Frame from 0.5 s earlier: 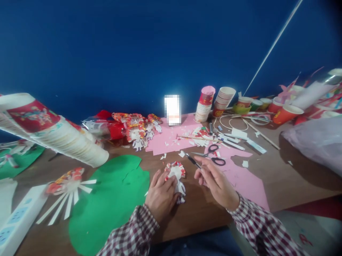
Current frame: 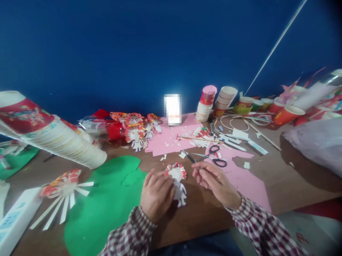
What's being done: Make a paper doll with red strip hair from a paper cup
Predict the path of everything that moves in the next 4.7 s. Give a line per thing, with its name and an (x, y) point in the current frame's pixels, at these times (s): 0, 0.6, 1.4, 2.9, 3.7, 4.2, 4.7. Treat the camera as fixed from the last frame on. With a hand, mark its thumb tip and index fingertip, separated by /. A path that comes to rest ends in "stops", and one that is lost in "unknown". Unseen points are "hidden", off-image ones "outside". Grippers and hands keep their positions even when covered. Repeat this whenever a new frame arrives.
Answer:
black and silver pen: (192, 160) (195, 178) (189, 181) (187, 180) hidden hidden (210, 185)
left hand: (173, 187)/(177, 180) (168, 172)/(170, 163) stops
right hand: (201, 173)/(194, 165) (187, 179)/(186, 177) (183, 180)/(179, 176) (181, 179)/(177, 174) unknown

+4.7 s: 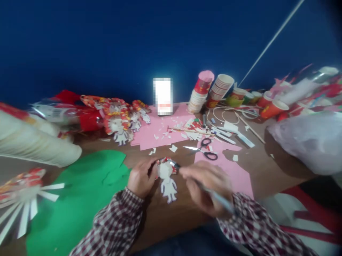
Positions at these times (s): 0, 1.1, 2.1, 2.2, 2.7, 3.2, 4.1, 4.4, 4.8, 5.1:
black and silver pen: (206, 188) (179, 174) stops
right hand: (192, 183)/(186, 177) (172, 173)/(169, 170) stops

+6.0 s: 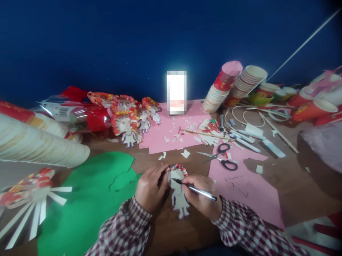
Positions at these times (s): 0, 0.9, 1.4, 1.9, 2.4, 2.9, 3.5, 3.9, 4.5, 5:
black and silver pen: (195, 189) (199, 186) (203, 184) stops
right hand: (185, 186)/(183, 185) (189, 184)/(187, 181) (192, 181)/(190, 179) stops

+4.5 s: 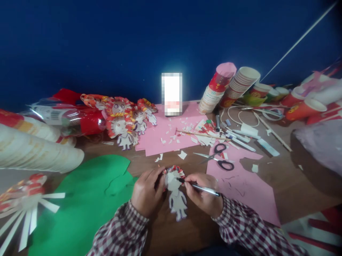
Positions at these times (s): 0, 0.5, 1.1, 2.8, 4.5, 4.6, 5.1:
black and silver pen: (198, 186) (200, 186) (199, 186) (257, 165) (245, 164) stops
left hand: (163, 177)/(167, 168) (163, 177)/(166, 168) (163, 178)/(166, 168) outside/(188, 255) outside/(193, 255) outside/(191, 254) unknown
right hand: (188, 184)/(186, 182) (189, 183)/(188, 183) (189, 183)/(187, 182) (263, 165)/(249, 157) unknown

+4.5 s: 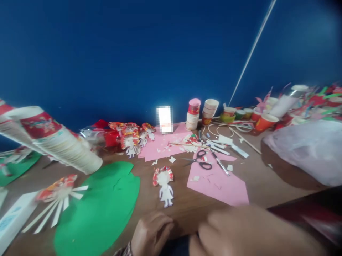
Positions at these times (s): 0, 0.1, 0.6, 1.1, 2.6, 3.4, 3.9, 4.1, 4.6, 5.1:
white marker with purple tip: (220, 150) (220, 150) (216, 146) (214, 160) (181, 166) stops

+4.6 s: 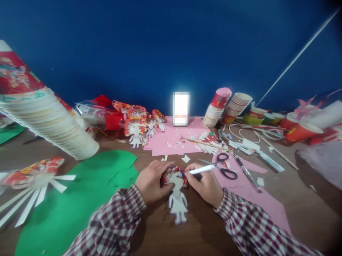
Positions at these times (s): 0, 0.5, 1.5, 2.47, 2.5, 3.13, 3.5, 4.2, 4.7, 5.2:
white marker with purple tip: (199, 170) (199, 170) (199, 170) (199, 169) (199, 169) (202, 167) (204, 171) (195, 173) (190, 176) (190, 175)
right hand: (187, 173)/(186, 175) (187, 173)/(186, 175) (187, 174)/(186, 176) (188, 172)/(188, 176) (188, 172)/(188, 175) (191, 169)/(189, 171) (192, 172)/(189, 169) (182, 176)/(182, 177) (179, 178)/(179, 180) (179, 177)/(178, 178)

